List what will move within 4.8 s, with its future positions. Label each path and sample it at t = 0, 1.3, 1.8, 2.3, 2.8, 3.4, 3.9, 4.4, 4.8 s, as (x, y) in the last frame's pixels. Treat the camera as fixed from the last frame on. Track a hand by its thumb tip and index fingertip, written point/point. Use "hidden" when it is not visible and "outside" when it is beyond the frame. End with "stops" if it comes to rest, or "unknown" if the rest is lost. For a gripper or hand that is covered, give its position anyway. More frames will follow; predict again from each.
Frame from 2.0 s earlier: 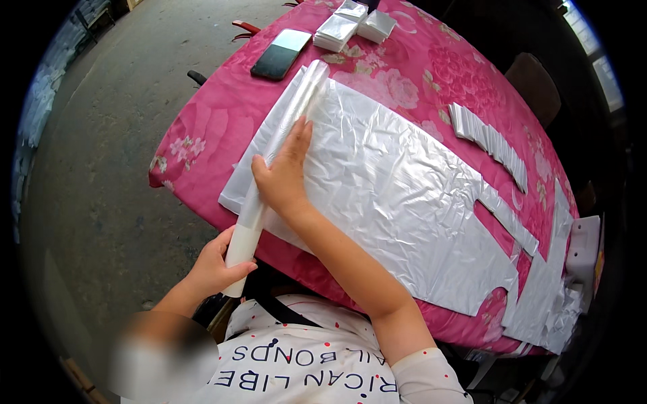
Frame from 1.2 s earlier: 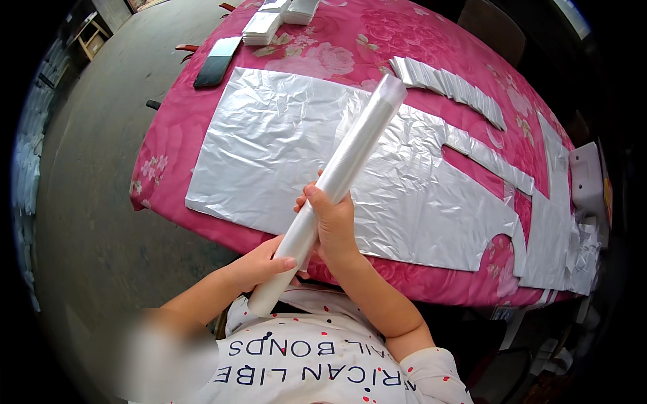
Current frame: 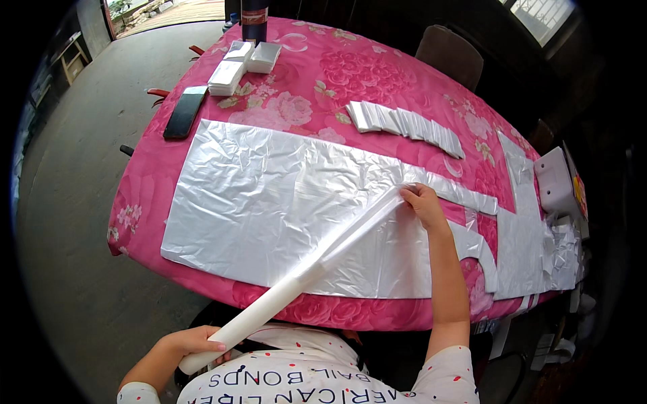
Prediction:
white plastic tube: (258, 313) (312, 246) (413, 207) (327, 207) (327, 178) stops
translucent plastic bag: (349, 232) (317, 210) (314, 227) (303, 239) (301, 256) (306, 229) (309, 225) (303, 259) (301, 225)
left hand: (226, 349)/(236, 346) (304, 325)/(307, 284) (289, 328)/(316, 294) (301, 319)/(321, 303) (278, 323)/(297, 311) (282, 244)/(274, 212) (297, 264)/(301, 229) (280, 274)/(299, 261) (287, 233)/(277, 205)
right hand: (401, 190)/(400, 192) (323, 258)/(322, 223) (411, 227)/(420, 201) (342, 219)/(333, 196) (320, 288)/(298, 273) (320, 243)/(319, 250) (318, 251)/(318, 223) (319, 264)/(310, 258) (316, 232)/(317, 240)

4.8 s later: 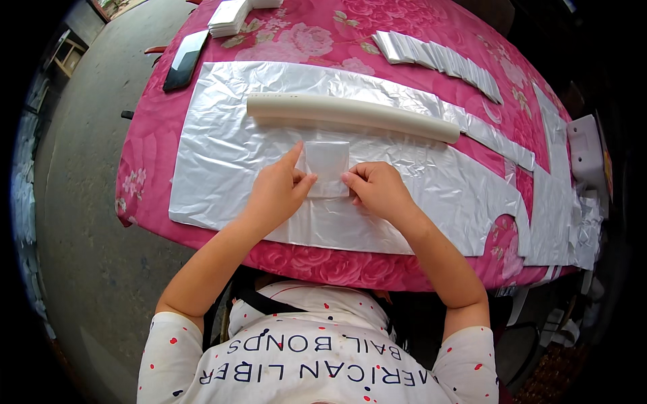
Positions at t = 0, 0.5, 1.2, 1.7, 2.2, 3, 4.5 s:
translucent plastic bag: (327, 170) (333, 174) (321, 171) (419, 128) (480, 105) (437, 57) hidden
long bunch of folded plastic bags: (442, 60) (442, 60) (442, 60) (442, 60) (442, 60) (422, 60) (378, 198)
left hand: (311, 179)/(298, 147) (352, 196)/(341, 143) (288, 224)/(293, 205) (255, 283)/(262, 282) (335, 87)/(333, 77) (414, 49)/(388, 49) (375, 249)/(352, 150)
right hand: (345, 176)/(346, 186) (345, 172)/(348, 186) (311, 173)/(314, 138) (242, 284)/(233, 255) (487, 111)/(485, 106) (438, 58)/(445, 62) (356, 223)/(383, 173)

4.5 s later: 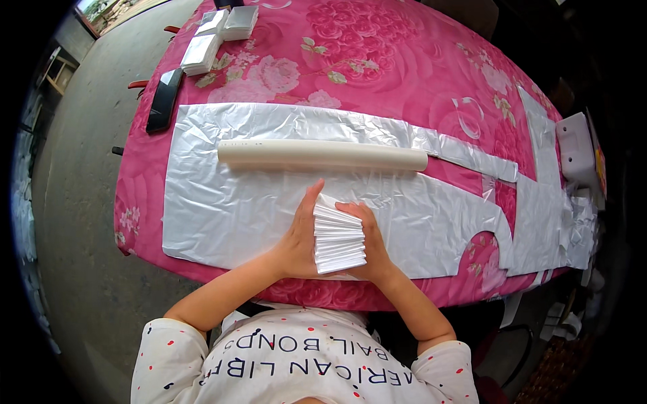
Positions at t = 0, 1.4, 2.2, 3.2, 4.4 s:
long bunch of folded plastic bags: (339, 236) (241, 51) (235, 50) (254, 55) (252, 55)
thin stack of folded plastic bags: (199, 50) (199, 50) (199, 50) (199, 50) (195, 65)
left hand: (344, 276)/(315, 191) (236, 77)/(229, 44) (213, 62)/(185, 41) (233, 47)/(200, 36) (208, 78)/(208, 44)
right hand: (327, 252)/(347, 208) (236, 43)/(233, 57) (237, 39)/(248, 41) (249, 56)/(283, 36) (267, 72)/(282, 38)

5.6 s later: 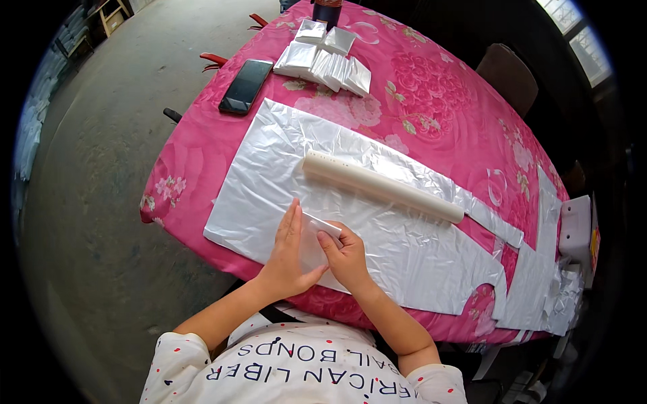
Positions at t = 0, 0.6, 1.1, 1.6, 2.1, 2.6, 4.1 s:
thin stack of folded plastic bags: (317, 237) (322, 259) (254, 147) (246, 157) (272, 61) (295, 58) (295, 64)
left hand: (319, 264)/(298, 207) (312, 259)/(312, 250) (254, 155)/(255, 149) (246, 170)/(245, 165) (267, 61)/(269, 60) (290, 55)/(280, 49) (307, 57)/(276, 50)
right hand: (320, 235)/(316, 225) (313, 264)/(329, 238) (312, 104)/(316, 74) (289, 79)/(301, 52) (309, 72)/(323, 45) (384, 155)/(399, 131) (387, 177)/(406, 154)

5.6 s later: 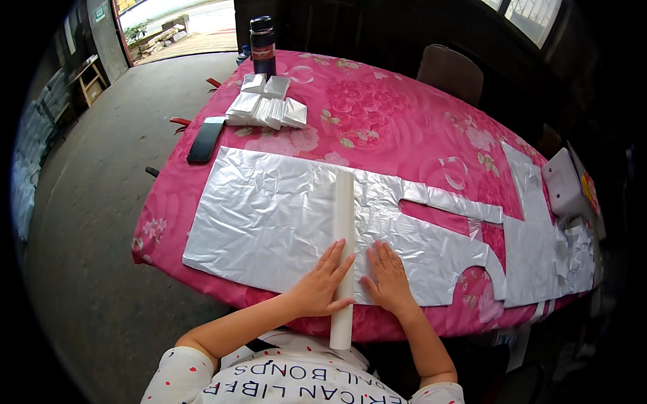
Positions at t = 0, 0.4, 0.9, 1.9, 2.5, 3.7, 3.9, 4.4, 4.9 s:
white plastic tube: (344, 258) (359, 258) (372, 255) (352, 235) (352, 235) (352, 235) (352, 235) (357, 242) (365, 256)
left hand: (354, 298)/(352, 253) (371, 296)/(369, 256) (383, 302)/(386, 264) (337, 240)/(339, 213) (339, 240)/(339, 216) (341, 241)/(340, 217) (338, 241)/(339, 216) (329, 239)/(333, 213) (342, 282)/(355, 244)
right hand: (362, 280)/(368, 251) (445, 258)/(453, 238) (485, 265)/(493, 255) (283, 88)/(290, 81) (289, 91)/(296, 84) (256, 88)/(263, 81) (264, 88)/(270, 79) (374, 232)/(376, 211) (381, 269)/(384, 247)

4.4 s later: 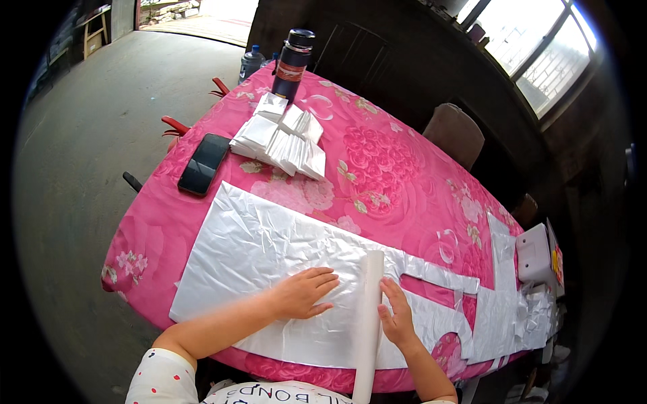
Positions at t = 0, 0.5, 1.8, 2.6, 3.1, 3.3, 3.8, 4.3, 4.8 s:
white plastic tube: (369, 323) (366, 328) (377, 341) (375, 333) (377, 333) (373, 331) (375, 333) (374, 333) (383, 335)
left hand: (332, 307)/(339, 281) (339, 346)/(357, 315) (375, 371)/(385, 343) (373, 363)/(385, 339) (374, 363)/(386, 339) (374, 363)/(386, 340) (374, 362)/(384, 341) (374, 363)/(385, 341) (381, 344)/(379, 337)
right hand: (377, 306)/(381, 284) (371, 333)/(377, 314) (427, 329)/(435, 315) (460, 304)/(460, 304) (486, 289)/(482, 287) (458, 292)/(464, 283) (456, 328)/(461, 319) (465, 331)/(469, 331) (359, 377)/(366, 356)

